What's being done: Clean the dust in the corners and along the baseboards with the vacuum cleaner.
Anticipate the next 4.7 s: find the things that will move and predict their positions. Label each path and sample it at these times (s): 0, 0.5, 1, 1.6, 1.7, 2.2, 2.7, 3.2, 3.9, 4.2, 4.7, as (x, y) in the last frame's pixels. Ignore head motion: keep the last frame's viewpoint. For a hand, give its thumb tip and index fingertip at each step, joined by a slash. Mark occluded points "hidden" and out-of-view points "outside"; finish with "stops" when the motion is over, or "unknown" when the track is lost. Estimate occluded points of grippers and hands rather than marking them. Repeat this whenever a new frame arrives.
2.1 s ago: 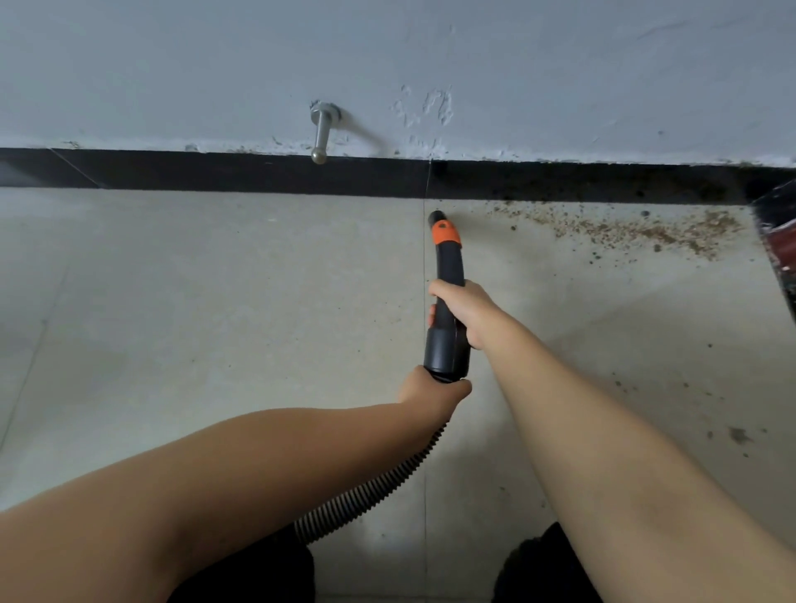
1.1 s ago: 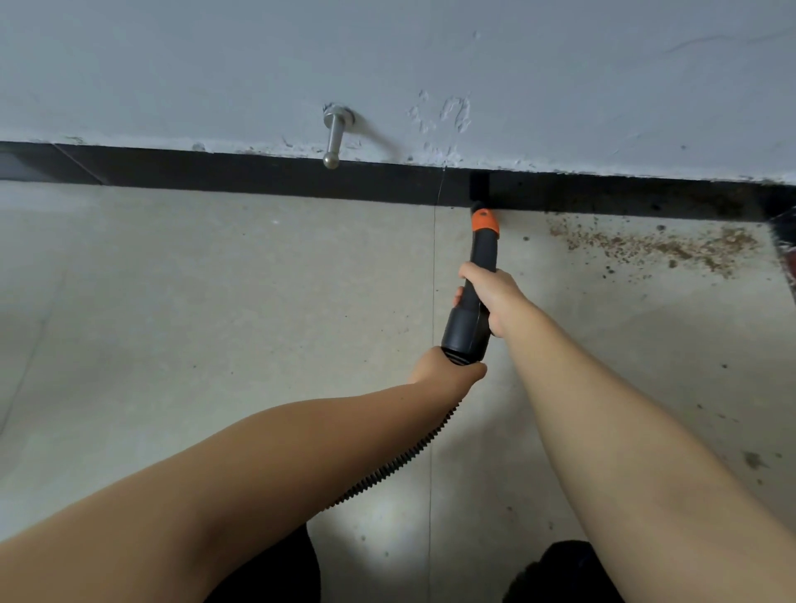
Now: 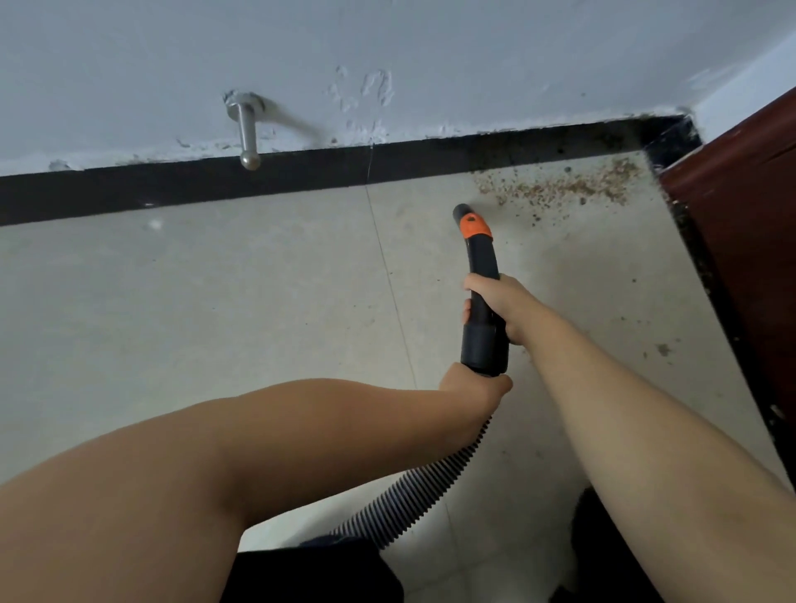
black ribbed vacuum hose with orange-collared handle: (485, 323) (533, 346) (558, 349) (558, 335) (572, 331) (600, 352) (590, 346) (603, 331) (591, 430) (596, 368) (592, 308)
left hand: (504, 382)/(490, 376) (545, 408)/(525, 394) (572, 409)/(545, 395) (588, 383)/(560, 379) (602, 379)/(577, 375) (616, 404)/(594, 395) (605, 398)/(583, 387) (620, 382)/(606, 378) (614, 495)/(599, 488) (613, 427)/(595, 412) (620, 361)/(608, 357)
right hand: (460, 290)/(467, 290) (518, 311)/(527, 312) (545, 316)/(553, 316) (541, 304)/(546, 302) (554, 298)/(560, 297) (583, 318)/(591, 318) (573, 312)/(579, 312) (583, 300)/(589, 299) (568, 391)/(576, 391) (579, 333)/(587, 335) (564, 282)/(570, 280)

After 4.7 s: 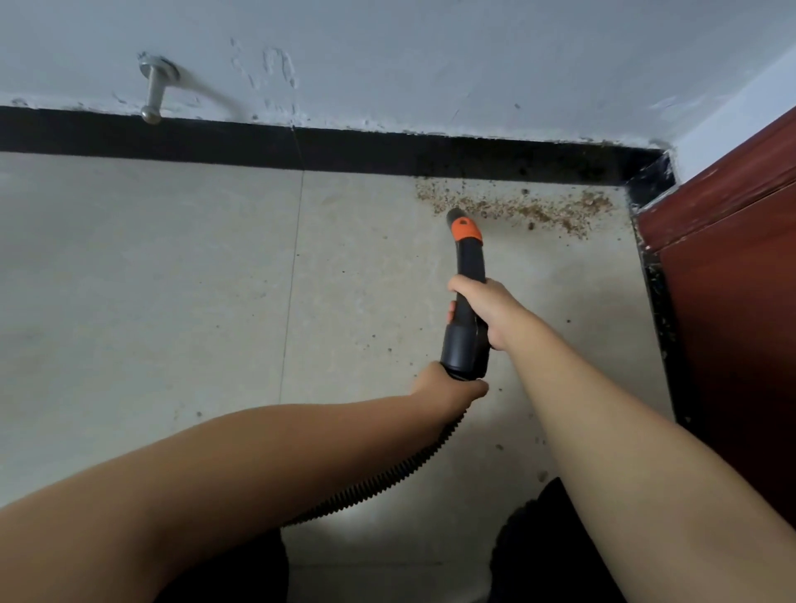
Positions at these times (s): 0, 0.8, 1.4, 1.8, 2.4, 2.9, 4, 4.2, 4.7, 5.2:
black ribbed vacuum hose with orange-collared handle: (468, 326) (480, 299) (470, 293) (479, 270) (411, 279) (440, 290) (523, 318) (519, 304) (561, 324) (541, 312)
left hand: (483, 389)/(471, 382) (486, 362)/(475, 356) (472, 353)/(461, 345) (481, 327)/(472, 320) (422, 335)/(412, 326) (449, 352)/(440, 343) (525, 380)/(511, 372) (527, 366)/(516, 359) (558, 383)/(542, 368) (543, 372)/(524, 362)
right hand: (446, 291)/(453, 292) (464, 264)/(472, 267) (455, 259)/(463, 261) (468, 238)/(476, 239) (394, 245)/(403, 243) (417, 259)/(425, 259) (507, 282)/(515, 286) (503, 270)/(511, 271) (556, 288)/(564, 291) (532, 277)/(539, 280)

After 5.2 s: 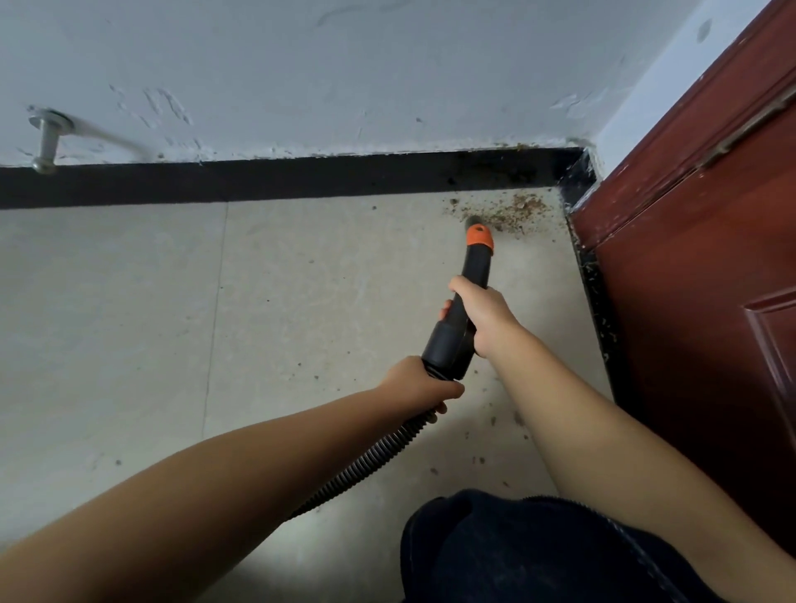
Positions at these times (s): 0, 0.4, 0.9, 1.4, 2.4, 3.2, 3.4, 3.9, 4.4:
black ribbed vacuum hose with orange-collared handle: (456, 327) (489, 322) (492, 323) (544, 319) (564, 288) (544, 319) (537, 308) (544, 283) (544, 278)
left hand: (459, 390)/(445, 380) (491, 383)/(478, 375) (491, 383)/(482, 372) (542, 378)/(533, 369) (567, 343)/(558, 336) (563, 386)/(549, 379) (551, 372)/(536, 363) (553, 344)/(541, 339) (556, 335)/(540, 330)
right hand: (445, 292)/(453, 294) (477, 285)/(484, 288) (483, 288)/(490, 290) (530, 283)/(539, 288) (547, 255)/(557, 257) (511, 285)/(518, 287) (512, 275)/(521, 277) (524, 250)/(533, 253) (522, 246)/(530, 247)

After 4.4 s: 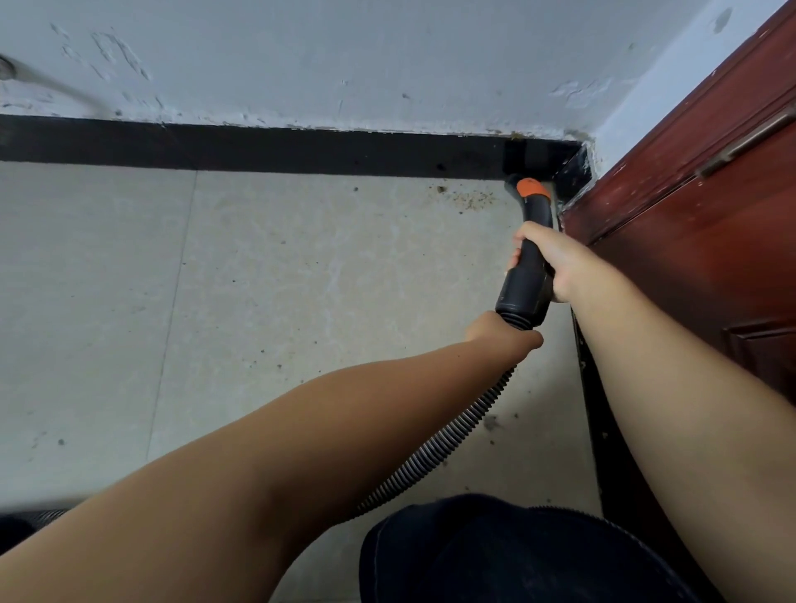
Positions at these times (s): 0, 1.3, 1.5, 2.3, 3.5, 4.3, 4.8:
black ribbed vacuum hose with orange-collared handle: (526, 280) (497, 300) (512, 297) (516, 293) (398, 300) (459, 322) (299, 329)
left hand: (532, 341)/(517, 335) (513, 369)/(497, 360) (526, 367)/(509, 360) (521, 355)/(507, 348) (422, 355)/(410, 349) (490, 391)/(474, 386) (358, 375)/(346, 378)
right hand: (506, 244)/(515, 245) (466, 264)/(475, 266) (480, 262)/(490, 266) (491, 255)/(500, 258) (376, 262)/(383, 258) (425, 287)/(433, 287) (248, 309)/(258, 313)

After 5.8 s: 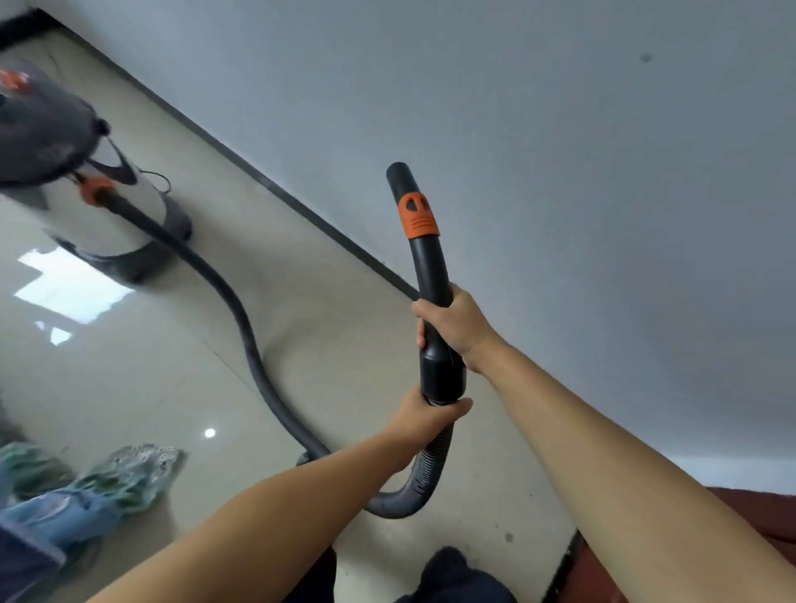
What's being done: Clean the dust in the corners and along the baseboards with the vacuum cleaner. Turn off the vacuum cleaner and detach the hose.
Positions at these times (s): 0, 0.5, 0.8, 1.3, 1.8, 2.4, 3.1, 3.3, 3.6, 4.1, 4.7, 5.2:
black ribbed vacuum hose with orange-collared handle: (440, 354) (26, 282) outside outside outside outside outside outside outside outside outside outside
left hand: (473, 406)/(460, 403) (128, 341)/(116, 332) outside outside outside outside outside outside outside outside outside outside
right hand: (416, 311)/(421, 307) outside outside outside outside outside outside outside outside outside outside outside

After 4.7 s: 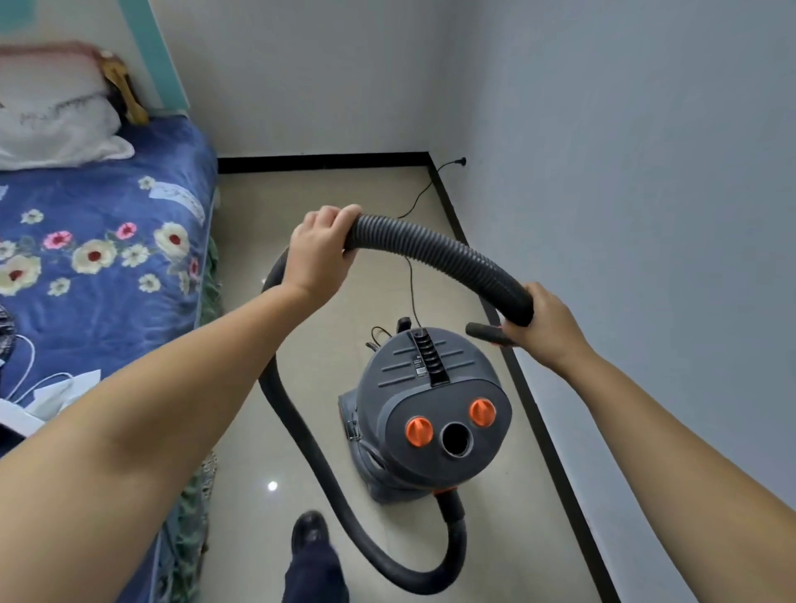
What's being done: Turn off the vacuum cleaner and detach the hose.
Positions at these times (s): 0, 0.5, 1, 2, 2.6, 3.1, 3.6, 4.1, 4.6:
black ribbed vacuum hose with orange-collared handle: (442, 251) (458, 299) (471, 359) (454, 377) (444, 368) (444, 369) (451, 352) (412, 346) (412, 346)
left hand: (351, 247)/(352, 216) (431, 267)/(439, 248) (425, 326)/(420, 319) (438, 327)/(424, 322) (423, 311)/(416, 327) (412, 314)/(409, 329) (425, 314)/(422, 316) (405, 268)/(407, 267) (273, 203)/(285, 207)
right hand: (496, 324)/(514, 305) (465, 279)/(462, 255) (524, 354)/(526, 336) (475, 348)/(477, 361) (476, 343)/(477, 350) (468, 341)/(469, 346) (470, 323)/(471, 324) (466, 273)/(466, 277) (325, 216)/(337, 223)

